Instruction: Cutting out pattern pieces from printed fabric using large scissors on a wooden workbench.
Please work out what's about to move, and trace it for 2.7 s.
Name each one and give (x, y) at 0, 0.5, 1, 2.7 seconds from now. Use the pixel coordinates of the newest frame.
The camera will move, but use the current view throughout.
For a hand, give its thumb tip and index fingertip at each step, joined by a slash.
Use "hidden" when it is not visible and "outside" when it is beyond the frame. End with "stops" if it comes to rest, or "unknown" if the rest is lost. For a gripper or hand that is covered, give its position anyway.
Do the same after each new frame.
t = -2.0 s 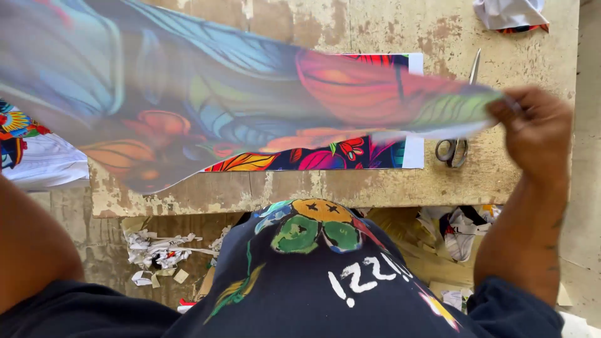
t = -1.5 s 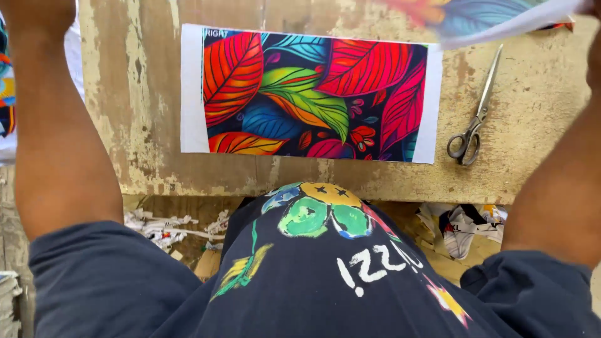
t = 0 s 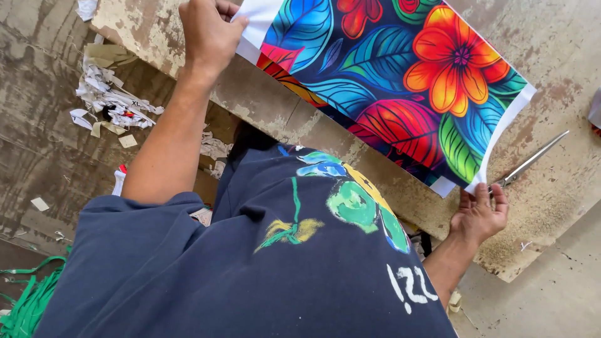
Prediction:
orange flower print fabric panel: (385, 70) (385, 76) (369, 90) (398, 67)
left hand: (251, 17)/(243, 15) (243, 37)/(235, 13) (236, 28)/(234, 4) outside
right hand: (485, 184)/(495, 188) (459, 182)/(468, 186) (461, 186)/(472, 190) (490, 96)/(533, 92)

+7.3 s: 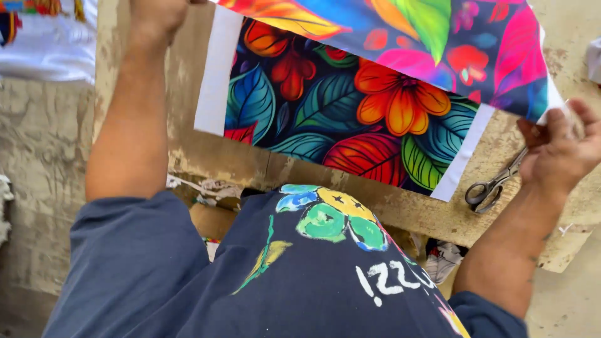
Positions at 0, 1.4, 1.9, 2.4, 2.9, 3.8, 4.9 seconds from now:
leaf print fabric panel with white borders: (404, 38) (326, 99) (334, 98) (335, 112) (336, 112) (354, 78) (388, 94)
curved leaf print fabric pattern piece: (593, 62) (593, 62) (593, 62) hidden hidden hidden outside
left hand: outside/(217, 2) (209, 96)/(193, 82) (216, 96)/(199, 82) (206, 94)/(193, 80) (205, 92)/(192, 79) (283, 64)/(268, 21) (494, 145)/(537, 72)
right hand: (556, 109)/(575, 105) (454, 165)/(466, 166) (453, 163)/(466, 165) (453, 169)/(466, 171) (448, 171)/(461, 173) (430, 91)/(469, 71) outside

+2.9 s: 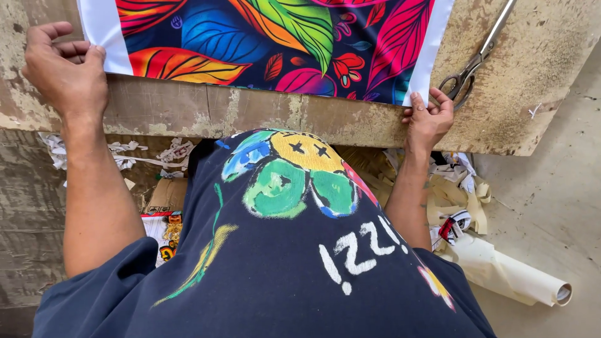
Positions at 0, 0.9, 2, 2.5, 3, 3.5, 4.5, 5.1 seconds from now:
leaf print fabric panel with white borders: (272, 39) outside outside stops
curved leaf print fabric pattern piece: hidden hidden outside (368, 45) (288, 129) (305, 37) outside (285, 37)
left hand: (98, 45)/(67, 29) outside (467, 36)/outside (329, 124)/(337, 14) (288, 116)/(280, 88) outside (199, 9)/(203, 1) (191, 51)/(174, 31)
right hand: (416, 92)/(431, 91) outside outside (355, 119)/(314, 80) (315, 146)/(315, 138) (456, 41)/(454, 34) (391, 24)/(401, 31) (387, 74)/(402, 68)

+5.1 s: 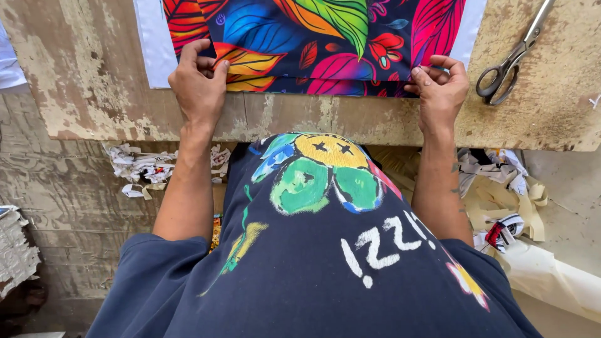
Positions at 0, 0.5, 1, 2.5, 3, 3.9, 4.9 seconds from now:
curved leaf print fabric pattern piece: (310, 39) (309, 51) (306, 47) (301, 23) (317, 19) (307, 49) (307, 49)
large metal scissors: (518, 52) (518, 52) (518, 52) (518, 52) (518, 52) (518, 52) (532, 67)
left hand: (225, 60)/(210, 43) (223, 78)/(206, 60) (221, 71)/(200, 58) (234, 66)/(214, 10) (172, 4)/(167, 5) (231, 30)/(217, 2) (386, 102)/(390, 86)
right hand: (416, 68)/(432, 60) (406, 85)/(422, 80) (405, 83)/(422, 79) (460, 17)/(488, 15) (423, 27)/(455, 8) (433, 45)/(476, 26) (507, 93)/(534, 73)

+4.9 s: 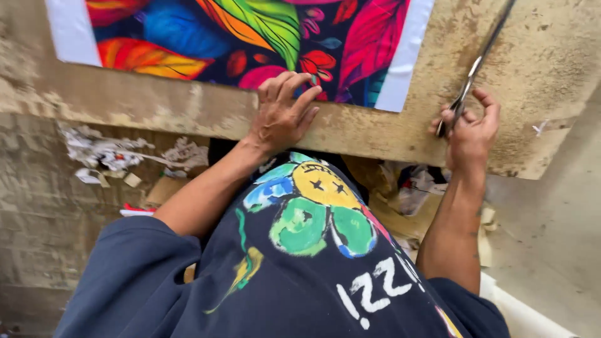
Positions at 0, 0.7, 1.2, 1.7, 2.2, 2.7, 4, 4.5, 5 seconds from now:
leaf print fabric panel with white borders: (85, 33) (85, 33) (85, 33) (85, 33) (353, 102) (351, 109) (364, 97) (372, 88) (380, 71)
curved leaf print fabric pattern piece: (249, 42) (249, 42) (249, 42) (249, 42) (226, 40) (223, 27) (225, 24) (226, 29) (232, 23)
large metal scissors: (468, 86) (390, 155) (389, 151) (402, 172) (350, 183) (320, 139) (328, 118) (347, 83) (363, 61)
left hand: (317, 106)/(319, 89) (334, 111)/(339, 97) (336, 109)/(341, 97) (344, 115)/(342, 95) (339, 93)/(330, 90) (337, 81)/(331, 85) (336, 73)/(332, 76) (334, 79)/(334, 81) (340, 77)/(335, 80)
right hand: (447, 111)/(475, 94) (409, 208)/(402, 169) (396, 199)/(398, 161) (418, 220)/(411, 185) (341, 236)/(351, 206) (286, 175)/(314, 158) (284, 154)/(320, 144) (296, 122)/(333, 116) (319, 107)/(349, 99)

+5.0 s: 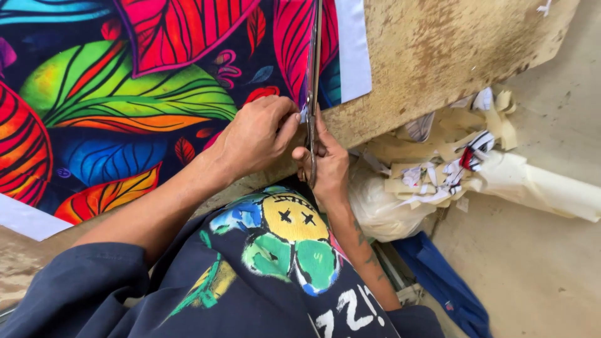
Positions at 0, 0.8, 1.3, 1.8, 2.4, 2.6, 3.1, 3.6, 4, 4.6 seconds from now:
leaf print fabric panel with white borders: (333, 61) outside stops
curved leaf print fabric pattern piece: (150, 99) (194, 101) stops
large metal scissors: (313, 89) outside outside (368, 8) (321, 20) (320, 18) outside outside outside outside
left hand: (296, 116)/(293, 117) (360, 91)/(363, 65) (293, 80)/(298, 63) (293, 78)/(297, 62) (292, 88)/(288, 59) (294, 86)/(287, 57) (294, 80)/(285, 55) (289, 81)/(281, 55) (206, 55)/(187, 28) (181, 65)/(157, 34)
right hand: (292, 150)/(316, 112) (485, 34)/(484, 5) (467, 19)/outside (423, 54)/outside (367, 86)/(345, 20) (364, 82)/(345, 20) (357, 36)/outside outside outside outside

